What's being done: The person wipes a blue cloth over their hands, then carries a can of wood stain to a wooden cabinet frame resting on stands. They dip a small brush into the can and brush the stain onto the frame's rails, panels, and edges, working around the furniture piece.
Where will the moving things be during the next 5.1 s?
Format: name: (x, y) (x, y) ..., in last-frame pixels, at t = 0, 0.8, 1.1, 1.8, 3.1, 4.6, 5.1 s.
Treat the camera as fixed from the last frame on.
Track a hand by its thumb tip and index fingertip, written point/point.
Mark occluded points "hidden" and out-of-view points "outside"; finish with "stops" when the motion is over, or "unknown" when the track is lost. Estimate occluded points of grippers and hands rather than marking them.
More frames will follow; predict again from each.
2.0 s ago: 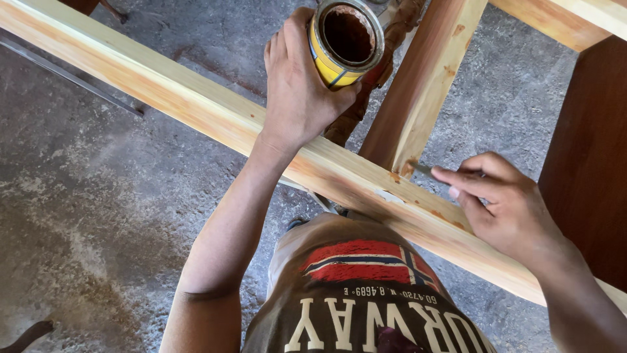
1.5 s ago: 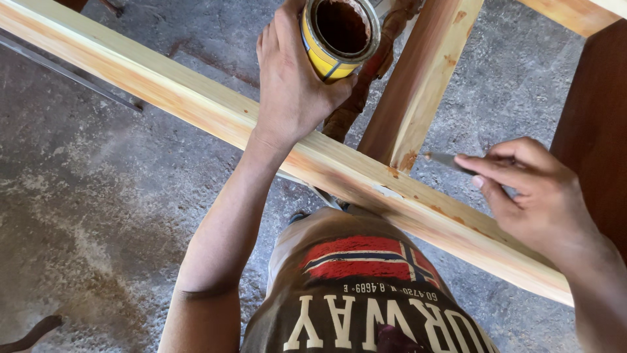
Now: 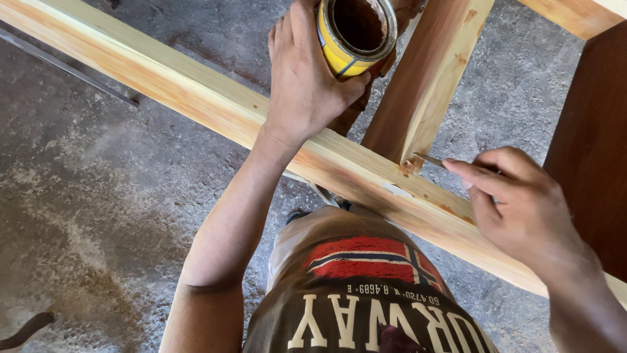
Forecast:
yellow can of wood stain: (356, 34) (403, 29) (416, 14) (418, 61) (420, 101) stops
small blade-like applicator brush: (439, 163) (465, 178) (499, 167) (506, 224) (544, 253) (555, 245) (549, 252)
left hand: (360, 72)/outside (401, 61)/outside (415, 45)/outside (421, 97)/(404, 35) (427, 141)/(411, 71) (425, 141)/(416, 78) (423, 142)/(411, 76)
right hand: (466, 188)/(442, 170) (488, 195)/(474, 171) (518, 185)/(507, 165) (517, 255)/(509, 231) (544, 279)/(547, 262) (568, 275)/(565, 257) (552, 271)/(552, 256)

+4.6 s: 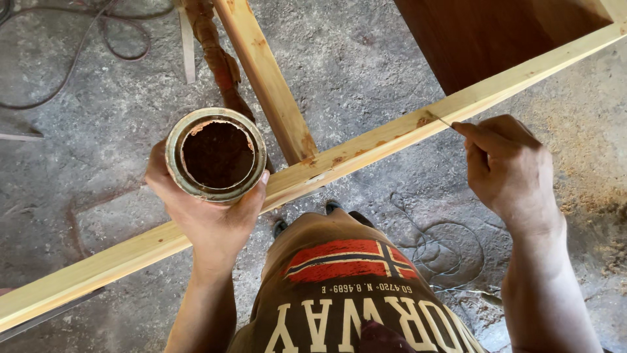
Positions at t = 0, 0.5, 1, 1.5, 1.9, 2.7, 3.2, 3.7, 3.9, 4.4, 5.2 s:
yellow can of wood stain: (216, 156) (214, 158) (205, 160) (198, 157) (194, 159) (193, 163) (192, 163) (181, 165) (182, 162) (265, 213) (480, 207)
small blade-like applicator brush: (446, 123) (446, 136) (498, 111) (536, 87) (546, 89) (565, 87) (603, 72) (610, 60) (586, 79) (508, 195) (524, 201)
left hand: (262, 170)/(180, 149) (262, 172)/(175, 151) (254, 176)/(164, 152) (248, 174)/(162, 153) (246, 176)/(158, 156) (245, 181)/(154, 157) (247, 184)/(153, 159) (238, 184)/(143, 164) (236, 183)/(146, 160) (322, 231)/(229, 198) (461, 226)/(486, 187)
right hand: (476, 137)/(460, 125) (462, 149)/(451, 138) (512, 132)/(511, 117) (541, 110)/(541, 99) (562, 107)/(555, 100) (584, 100)/(567, 96) outside/(617, 79) outside/(611, 69) (616, 93)/(600, 84) (516, 213)/(523, 193) (514, 219)/(513, 208)

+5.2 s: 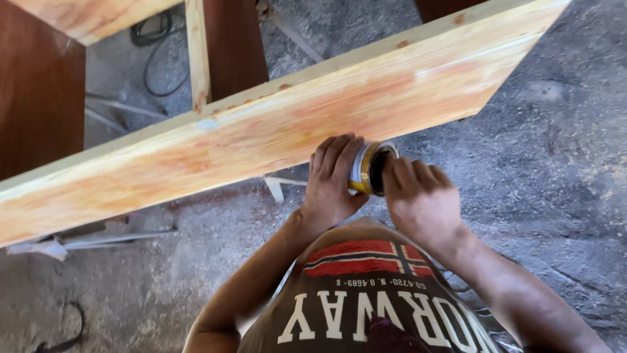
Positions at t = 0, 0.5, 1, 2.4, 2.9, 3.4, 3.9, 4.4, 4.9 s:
yellow can of wood stain: (370, 167) (394, 160) outside outside stops
small blade-like applicator brush: (418, 166) (416, 167) (473, 75) (464, 49) (435, 65) (462, 48) (415, 67) (443, 62) (484, 52)
left hand: (363, 188)/(360, 140) (384, 180)/(386, 126) outside (389, 3)/outside (388, 5)/outside (389, 5)/outside (389, 4)/outside stops
right hand: (399, 182)/(395, 168) (436, 172)/(427, 166) (483, 101)/(487, 76) (448, 72)/(461, 54) (438, 79)/(447, 63) (442, 74)/(452, 56) (432, 84)/(432, 65) (451, 74)/(457, 56) (471, 76)/(485, 53)

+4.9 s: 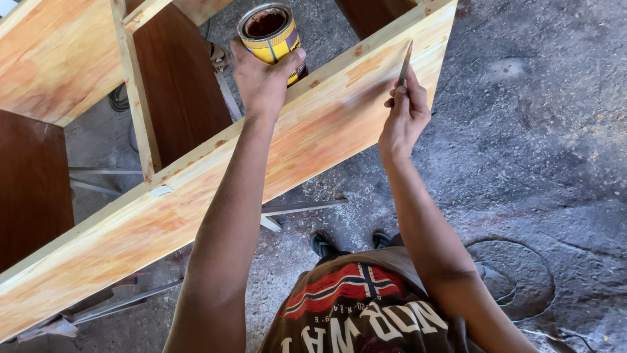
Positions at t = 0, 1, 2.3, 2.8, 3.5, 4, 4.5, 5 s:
small blade-like applicator brush: (405, 67) (390, 74) (397, 59) (389, 70) (388, 66) (445, 47) (436, 37) (436, 69)
right hand: (400, 90)/(405, 68) (392, 88)/(389, 70) (405, 77)/(400, 58) (396, 80)/(394, 63) (401, 77)/(399, 60) (430, 60)/(434, 41) (430, 57)/(441, 37) (424, 88)/(430, 68)

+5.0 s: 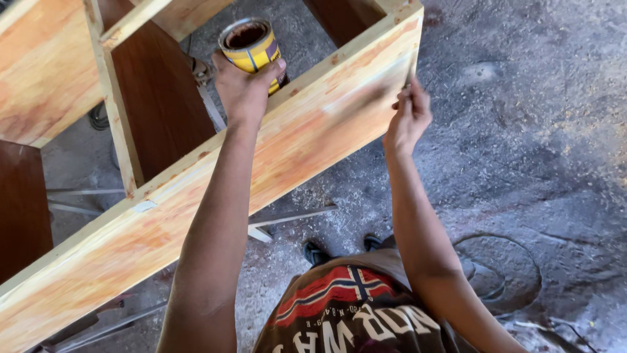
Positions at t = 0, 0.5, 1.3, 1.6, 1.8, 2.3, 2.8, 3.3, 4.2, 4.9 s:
yellow can of wood stain: (251, 52) (254, 51) (251, 56) (239, 163) (241, 239) (190, 309) (176, 318) (185, 310) (174, 267) (83, 164)
small blade-like applicator brush: (410, 75) (401, 90) (351, 161) (402, 203) (394, 212) (225, 309) hidden hidden (220, 259) (252, 161)
left hand: (280, 59)/(237, 48) (283, 62)/(241, 49) (263, 47)/(238, 44) (269, 186)/(226, 154) (267, 248)/(232, 226) (211, 315)/(166, 301) (194, 326)/(145, 313) (202, 318)/(157, 303) (194, 278)/(142, 260) (120, 171)/(72, 161)
right hand: (401, 93)/(405, 74) (396, 97)/(395, 82) (362, 173)/(358, 163) (409, 218)/(407, 208) (403, 229)/(400, 217) (247, 310)/(232, 304) (187, 333)/(170, 317) (193, 325)/(183, 321) (236, 263)/(229, 261) (264, 174)/(254, 164)

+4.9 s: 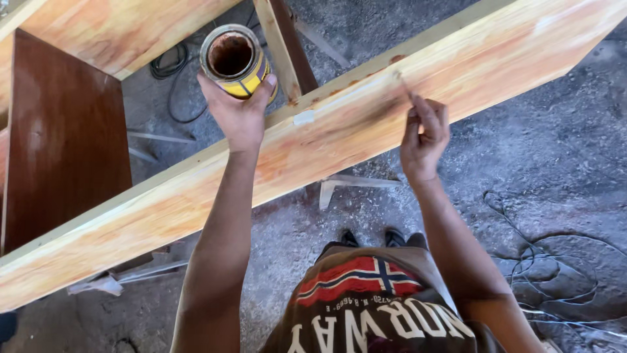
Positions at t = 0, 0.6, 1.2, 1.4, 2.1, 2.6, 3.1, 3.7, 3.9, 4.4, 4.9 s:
small blade-like applicator brush: (407, 90) (396, 95) (379, 87) (389, 84) (367, 92) (422, 69) (425, 60) (430, 61) (437, 55) (409, 78) (416, 73)
left hand: (271, 76)/(224, 56) (268, 74)/(221, 61) (264, 71)/(219, 60) (263, 71)/(218, 60) (258, 71)/(214, 62) (257, 69)/(208, 57) (259, 69)/(213, 59) stops
right hand: (414, 109)/(413, 93) (411, 110)/(408, 93) (389, 107)/(384, 89) (397, 104)/(395, 87) (385, 104)/(382, 89) (416, 93)/(416, 76) (428, 88)/(426, 67) (428, 83)/(431, 65) (439, 69)/(438, 61) (424, 86)/(419, 72) (418, 91)/(419, 74)

